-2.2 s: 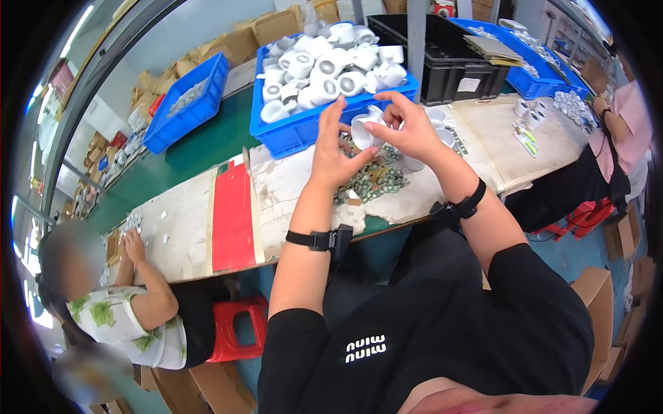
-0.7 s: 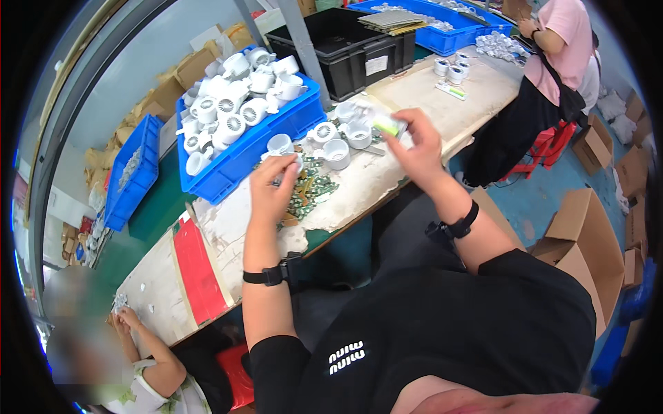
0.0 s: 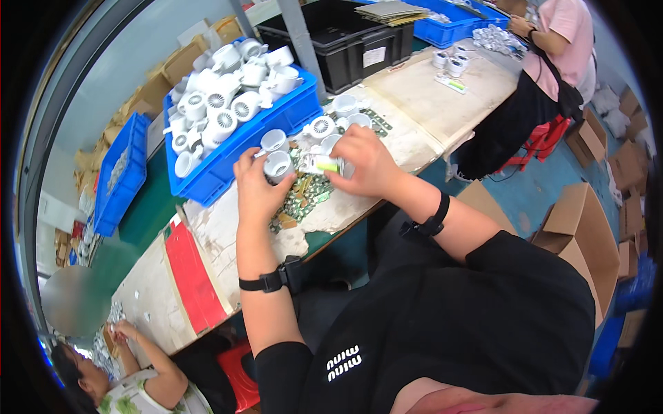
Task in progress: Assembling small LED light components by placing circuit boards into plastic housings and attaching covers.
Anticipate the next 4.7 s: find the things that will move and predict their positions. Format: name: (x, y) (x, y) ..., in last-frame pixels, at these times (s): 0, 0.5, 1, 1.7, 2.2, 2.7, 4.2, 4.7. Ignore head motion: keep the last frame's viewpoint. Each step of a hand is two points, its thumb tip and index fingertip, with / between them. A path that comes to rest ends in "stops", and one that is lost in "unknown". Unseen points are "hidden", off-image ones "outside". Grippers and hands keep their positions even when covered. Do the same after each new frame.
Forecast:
white plastic housing: (278, 166) (247, 157) (269, 147) (277, 158) (280, 158) (272, 183) (313, 167) (311, 167)
white casing with green battery: (323, 165) (336, 176) (336, 176) (336, 176) (336, 176) (336, 176) (304, 169) (294, 174)
white motor insert with wires: (440, 60) (438, 59) (402, 54) (270, 153) (276, 157) (269, 179) hidden hidden
small green circuit board: hidden hidden hidden hidden hidden (314, 173) (294, 149) (292, 149)
left hand: (288, 177)/(267, 155) (266, 162)/(238, 141) (288, 154)/(237, 129) (298, 159)/(272, 145) (277, 159)/(271, 135) (236, 154)/(250, 146) (288, 159)/(287, 160) (287, 159)/(285, 159)
right hand: (332, 171)/(337, 158) (435, 65)/(450, 51) (402, 53)/(405, 39) (298, 163)/(274, 136) (302, 168)/(280, 138) (318, 167)/(319, 160) (301, 149)/(297, 146) (300, 150)/(294, 148)

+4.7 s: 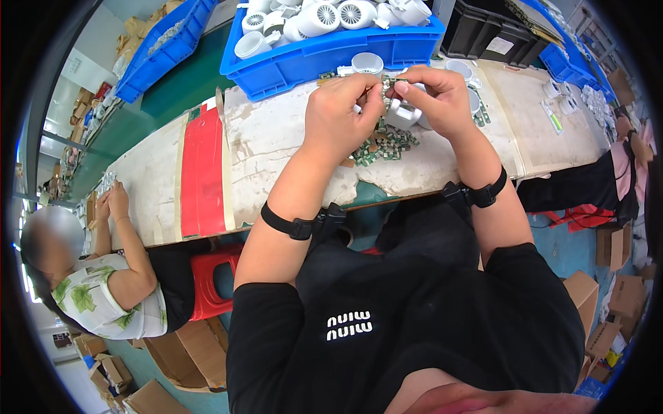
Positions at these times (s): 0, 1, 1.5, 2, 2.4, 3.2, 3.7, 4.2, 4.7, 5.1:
white plastic housing: (402, 114) (360, 87) (151, 162) hidden hidden hidden hidden hidden hidden hidden
white plastic housing: (367, 65) (367, 65) (367, 65) (367, 65) (373, 71) (383, 74) (394, 83) (386, 106) (378, 114) (374, 107)
white casing with green battery: (424, 120) (235, 205) (137, 170) (103, 270) (103, 270) hidden hidden hidden hidden hidden
white casing with green battery: (553, 119) (553, 119) (553, 119) (553, 119) (553, 119) (553, 119) (553, 119) (553, 119) (545, 111) (504, 73)
white motor insert with wires: hidden hidden hidden (565, 94) (548, 85) (409, 66) (409, 74) (401, 95) (395, 109) hidden
left hand: (379, 91)/(377, 90) (324, 81)/(320, 83) (163, 171)/(149, 164) (331, 71)/(332, 52) (360, 85)/(356, 75) (398, 92)/(382, 50) (402, 103)/(387, 56) (334, 57)/(354, 54) (353, 56)/(360, 59) (363, 62)/(365, 60)
right hand: (399, 89)/(391, 84) (429, 76)/(417, 67) (402, 65)/(397, 68) (487, 62)/(486, 54) (548, 90)/(557, 74) (421, 91)/(397, 72) (413, 98)/(402, 68) (403, 103)/(395, 76) (547, 97)/(552, 104) (507, 44)/(501, 37)

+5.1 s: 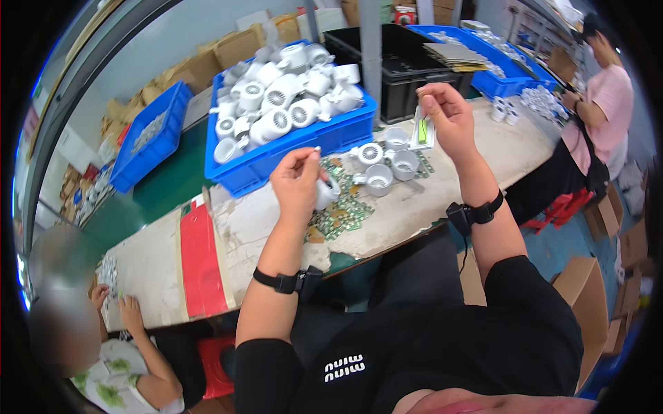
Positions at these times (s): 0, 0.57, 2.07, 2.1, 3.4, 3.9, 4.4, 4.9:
white plastic housing: (325, 193) (305, 174) hidden hidden (158, 264) (163, 268) stops
white plastic housing: (377, 180) (377, 180) (377, 180) (377, 180) (377, 180) (377, 180) (361, 170) (328, 152)
white casing with green battery: (423, 130) (343, 184) (353, 192) (351, 193) hidden hidden hidden hidden
white motor insert with wires: hidden hidden hidden hidden (512, 113) (488, 110) (383, 133) (338, 146)
left hand: (316, 154)/(317, 152) (323, 155)/(322, 154) (339, 167)/(337, 167) (339, 166)/(337, 167) (170, 267)/(166, 257) (281, 207)/(286, 200) (364, 182)/(364, 169) (347, 165)/(318, 128)
right hand: (425, 100)/(420, 96) (344, 142)/(342, 149) (342, 156)/(346, 163) (342, 155)/(346, 162) (382, 110)/(380, 110) (481, 114)/(484, 102) (386, 137)/(383, 113) (350, 157)/(341, 131)

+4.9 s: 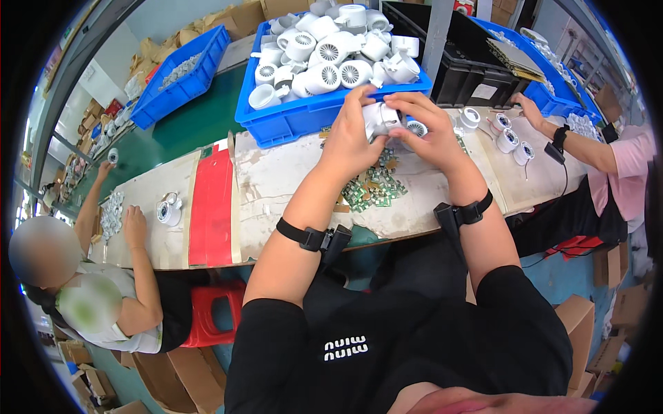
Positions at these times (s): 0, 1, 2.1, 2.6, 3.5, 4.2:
white plastic housing: (374, 120) (380, 147) (367, 140) (372, 140) (374, 151) (154, 199)
white motor insert with wires: (390, 117) (389, 144) hidden hidden hidden hidden
left hand: (389, 139)/(367, 94) (361, 106)/(376, 105) (387, 124)/(387, 122) (389, 128)/(387, 127) (383, 135)/(382, 135) (176, 184)/(160, 181)
right hand: (396, 131)/(392, 102) (392, 141)/(384, 118) (407, 114)/(403, 111) (403, 122)/(399, 122) (419, 122)/(414, 115) (436, 92)/(437, 94)

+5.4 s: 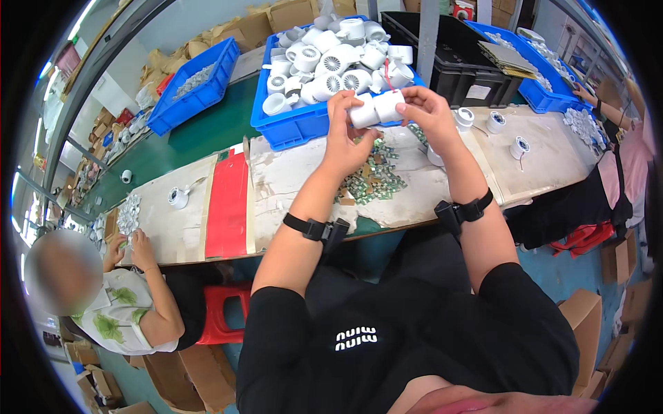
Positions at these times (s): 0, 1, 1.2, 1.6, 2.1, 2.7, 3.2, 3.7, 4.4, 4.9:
white plastic housing: (363, 113) (368, 140) (366, 151) (355, 147) (354, 141) (360, 145) (356, 145) (204, 175) (195, 186) (195, 186)
white plastic housing: hidden (440, 122) (440, 122) (440, 122) (440, 122) (440, 122) (440, 122) (440, 122) (405, 117) (380, 115)
white motor insert with wires: (390, 107) (377, 136) (374, 147) hidden hidden hidden hidden hidden (191, 184) (191, 184)
white motor insert with wires: (496, 122) (496, 122) (496, 122) (496, 122) (496, 122) (496, 122) (496, 122) (503, 119) (415, 99) (380, 113)
small green circuit board: hidden hidden hidden (393, 154) (383, 123) (384, 132) (375, 129) (305, 158) (210, 207) (210, 207)
left hand: (383, 130)/(361, 103) (383, 140)/(373, 98) (355, 119)/(365, 113) (338, 108)/(349, 106) (372, 128)/(374, 127) (377, 136)/(376, 135) (371, 135)/(369, 137) (224, 175)/(214, 165) (379, 107)/(391, 116) (374, 120)/(366, 97)
right hand: (398, 106)/(396, 97) (385, 142)/(380, 120) (378, 145)/(372, 132) (396, 155)/(398, 152) (391, 120)/(392, 120) (388, 130)/(392, 133) (381, 133)/(383, 132) (498, 122)/(502, 112) (428, 111)/(422, 83) (387, 122)/(386, 97)

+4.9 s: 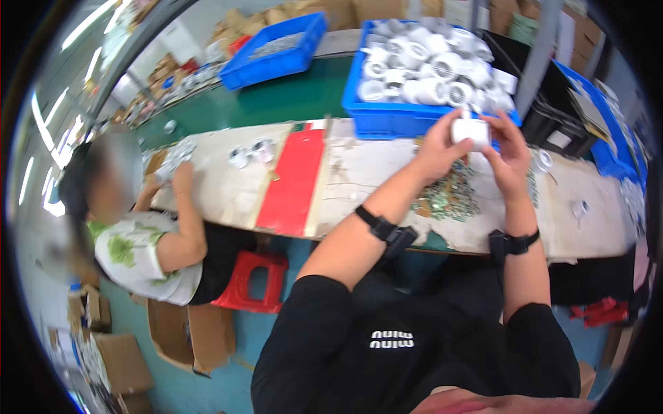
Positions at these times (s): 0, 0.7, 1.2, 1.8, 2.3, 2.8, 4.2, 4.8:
white plastic housing: (465, 132) (453, 135) (447, 147) (424, 151) (441, 166) (433, 152) (442, 179) (439, 155)
white motor insert with wires: (480, 135) (477, 137) (472, 148) hidden hidden hidden hidden hidden
small green circuit board: hidden hidden hidden (461, 168) (482, 128) (475, 140) (473, 142) (474, 146)
left hand: (470, 139)/(464, 113) (470, 155)/(469, 117) (448, 124)/(451, 103) (417, 122)/(433, 112) (461, 136)/(463, 126) (467, 147)/(467, 147) (466, 144)/(466, 156) (469, 149)/(469, 149)
right hand: (482, 146)/(488, 121) (475, 157)/(478, 123) (472, 156)/(471, 116) (464, 169)/(466, 164) (490, 128)/(485, 125) (483, 137)/(478, 140) (479, 144)/(476, 143) (484, 139)/(479, 144)

